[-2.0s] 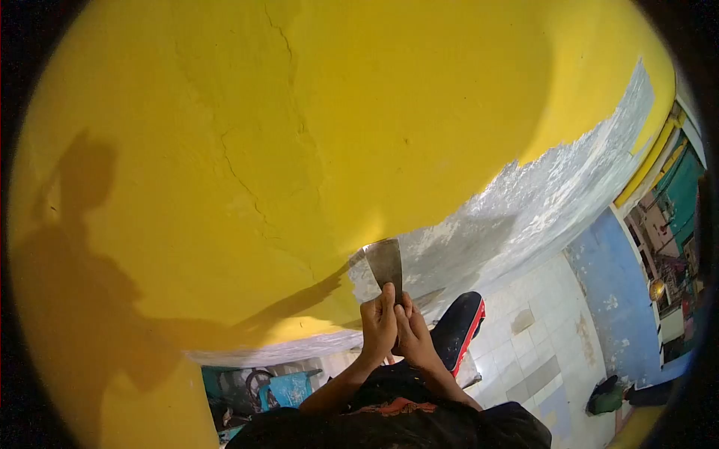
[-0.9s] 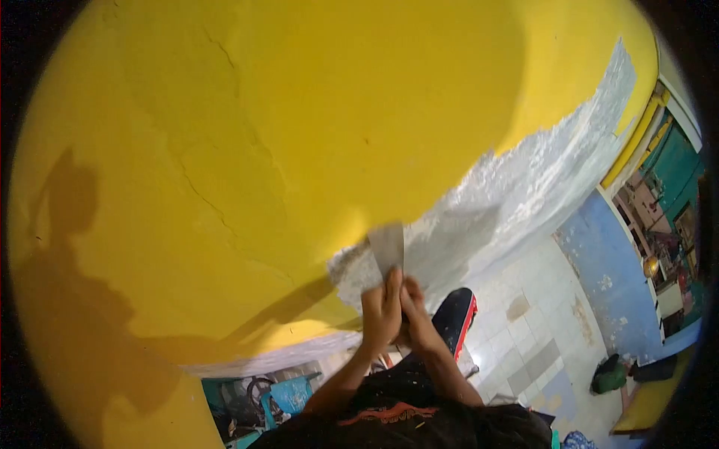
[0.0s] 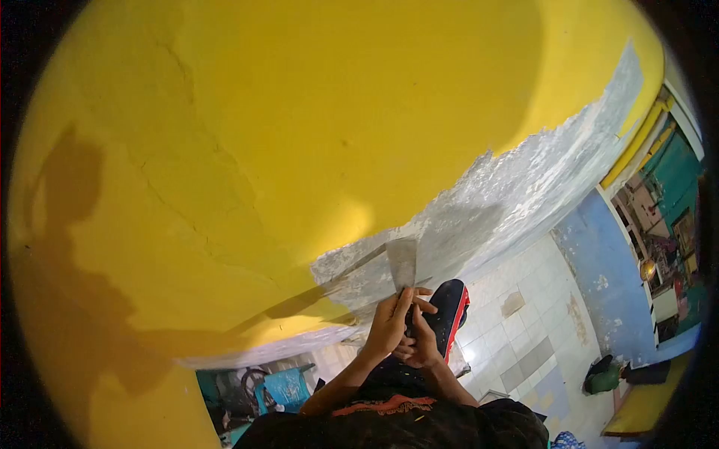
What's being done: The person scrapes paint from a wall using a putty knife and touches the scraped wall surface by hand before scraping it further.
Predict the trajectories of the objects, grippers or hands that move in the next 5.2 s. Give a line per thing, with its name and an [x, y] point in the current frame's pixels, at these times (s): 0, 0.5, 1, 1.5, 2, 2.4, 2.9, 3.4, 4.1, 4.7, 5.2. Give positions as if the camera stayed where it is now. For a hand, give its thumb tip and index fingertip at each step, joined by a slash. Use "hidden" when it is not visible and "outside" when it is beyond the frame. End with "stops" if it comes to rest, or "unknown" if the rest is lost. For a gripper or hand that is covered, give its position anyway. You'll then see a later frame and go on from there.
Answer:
metal putty knife with black handle: [404, 281] [414, 269] [415, 273] [412, 273] [409, 269] [408, 265] [393, 275] [390, 293] [384, 285] [391, 305] [385, 290]
left hand: [411, 291]/[430, 299] [414, 281]/[428, 290] [422, 286]/[437, 294] [419, 283]/[432, 294] [414, 275]/[429, 290] [417, 270]/[429, 287] [400, 282]/[415, 299] [396, 297]/[411, 312] [383, 302]/[399, 303] [392, 316]/[408, 334] [383, 302]/[398, 318]
right hand: [420, 307]/[406, 335] [423, 298]/[400, 307] [425, 306]/[408, 321] [428, 293]/[412, 298] [423, 298]/[406, 317] [417, 297]/[398, 298] [410, 302]/[394, 319] [407, 314]/[392, 339] [395, 308]/[382, 321] [398, 333]/[387, 318] [393, 317]/[392, 298]

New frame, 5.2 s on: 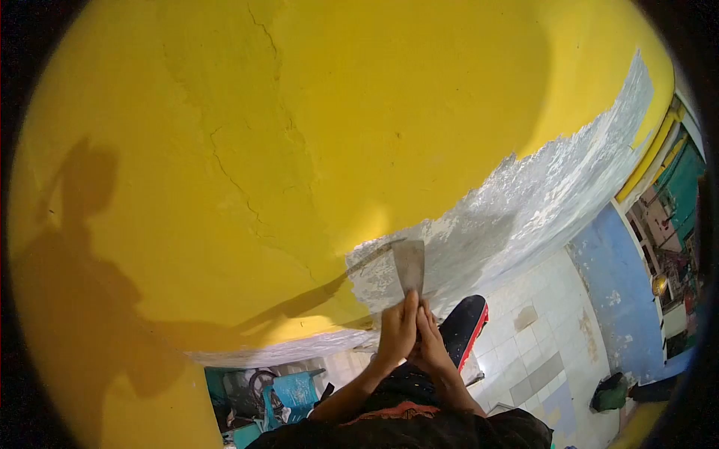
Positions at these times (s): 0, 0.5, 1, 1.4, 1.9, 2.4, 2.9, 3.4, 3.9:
metal putty knife with black handle: [412, 285] [413, 263] [417, 274] [409, 277] [410, 278] [406, 274] [409, 282] [402, 283] [401, 281]
left hand: [412, 295]/[424, 312] [417, 275]/[422, 295] [420, 280]/[432, 307] [413, 284]/[426, 310] [418, 285]/[427, 308] [411, 281]/[420, 307] [417, 296]/[423, 310] outside [328, 329]/[339, 322]
right hand: [419, 312]/[418, 295] [419, 291]/[414, 280] [426, 305]/[411, 295] [420, 306]/[410, 293] [424, 302]/[418, 285] [414, 306]/[415, 285] [425, 307]/[407, 322] [414, 300]/[410, 332] [413, 302]/[411, 331]

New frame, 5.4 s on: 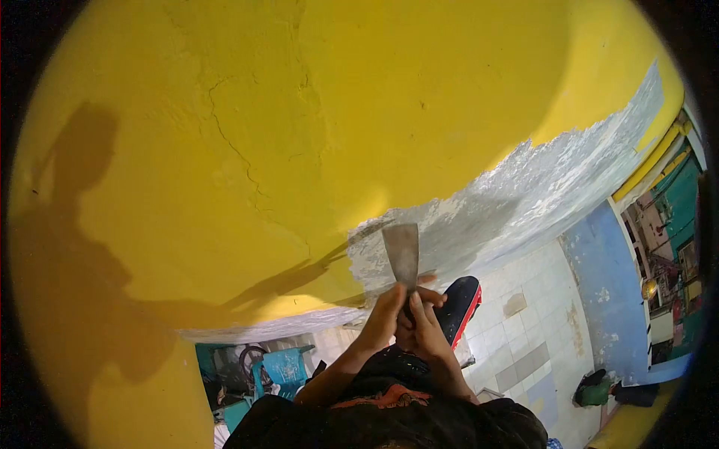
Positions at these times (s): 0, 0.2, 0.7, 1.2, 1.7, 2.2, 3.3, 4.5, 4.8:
metal putty knife with black handle: [404, 271] [404, 262] [405, 265] [400, 258] [399, 274] [394, 254] [391, 277] [387, 255] [407, 276]
left hand: [397, 281]/[433, 284] [408, 271]/[420, 295] [410, 275]/[419, 299] [405, 264]/[416, 289] [401, 276]/[412, 304] [399, 260]/[407, 288] [396, 278]/[396, 301] [392, 259]/[410, 287] [411, 281]/[425, 300]
right hand: [415, 295]/[399, 312] [415, 288]/[403, 280] [411, 294]/[412, 276] [408, 286]/[399, 273] [403, 306]/[398, 286] [401, 282]/[395, 263] [399, 298]/[402, 272] [401, 287]/[380, 277] [419, 297]/[405, 323]

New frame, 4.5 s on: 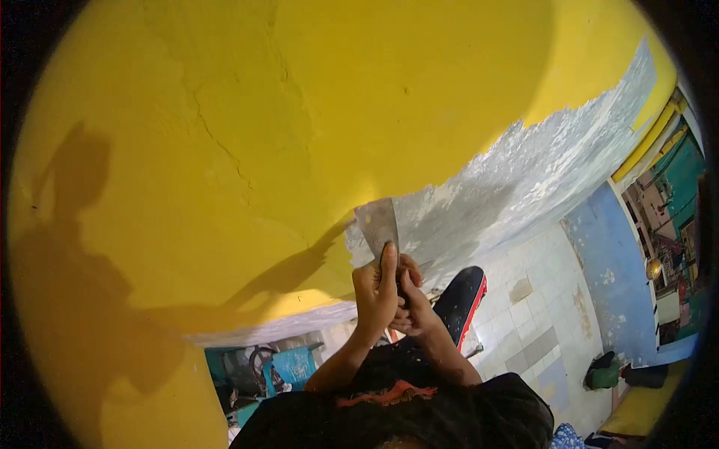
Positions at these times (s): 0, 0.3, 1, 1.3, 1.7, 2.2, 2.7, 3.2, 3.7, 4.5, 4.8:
metal putty knife with black handle: [385, 245] [408, 265] [420, 239] [424, 236] [424, 225] [425, 235] [420, 242] [429, 253] [425, 230] [433, 250] [433, 235]
left hand: [390, 248]/[410, 275] [411, 269]/[427, 287] [429, 248]/[438, 266] [437, 245]/[443, 262] [436, 233]/[444, 249] [436, 240]/[446, 263] [428, 251]/[439, 271] [437, 259]/[446, 275] [439, 235]/[447, 253] [441, 251]/[449, 275] [441, 239]/[448, 261]
right hand: [402, 276]/[381, 268] [421, 285]/[409, 312] [433, 267]/[415, 290] [432, 267]/[424, 299] [437, 252]/[421, 241] [441, 264]/[417, 268] [436, 269]/[423, 253] [442, 283]/[420, 287] [432, 254]/[419, 251] [445, 276]/[421, 273] [442, 261]/[433, 296]

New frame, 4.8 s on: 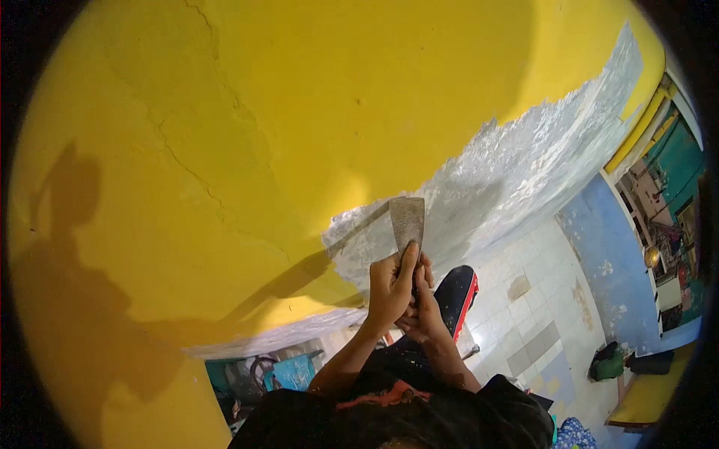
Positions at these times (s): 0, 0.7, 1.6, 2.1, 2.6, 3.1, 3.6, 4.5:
metal putty knife with black handle: [410, 242] [417, 233] [426, 244] [425, 240] [454, 185] [437, 227] [434, 206] [396, 238]
left hand: [416, 247]/[426, 268] [425, 237]/[434, 261] [440, 262]/[445, 255] [432, 245]/[446, 265] [464, 198]/[467, 227] [447, 230]/[452, 258] [446, 211]/[453, 238] [406, 238]/[412, 262]
right hand: [422, 268]/[414, 302] [430, 260]/[422, 296] [436, 279]/[423, 276] [432, 281]/[423, 298] [443, 239]/[443, 219] [444, 265]/[440, 271] [430, 252]/[419, 234] [408, 276]/[404, 284]

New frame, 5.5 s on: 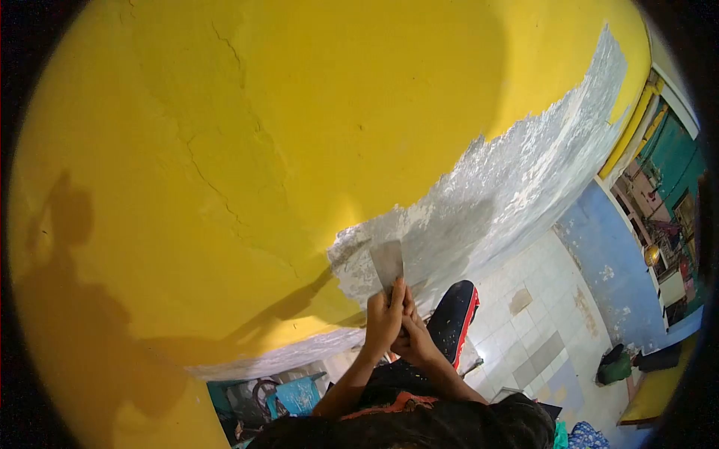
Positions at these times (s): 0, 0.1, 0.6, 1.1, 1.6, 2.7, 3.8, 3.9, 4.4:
metal putty knife with black handle: [392, 280] [389, 274] [421, 276] [426, 250] [420, 251] [416, 251] [429, 261] [429, 251] [433, 239]
left hand: [402, 281]/[408, 299] [398, 278]/[405, 296] [377, 299]/[385, 300] [363, 305]/[367, 304] [292, 308]/[258, 304] [308, 300]/[261, 302] [311, 296]/[263, 300] [310, 294]/[262, 299] [309, 298]/[296, 301]
right hand: [400, 314]/[396, 292] [399, 304]/[395, 284] [435, 295]/[411, 316] [429, 283]/[435, 265] [424, 279]/[430, 259] [421, 283]/[430, 258] [433, 287]/[442, 264] [436, 277]/[445, 255] [441, 264]/[447, 239]

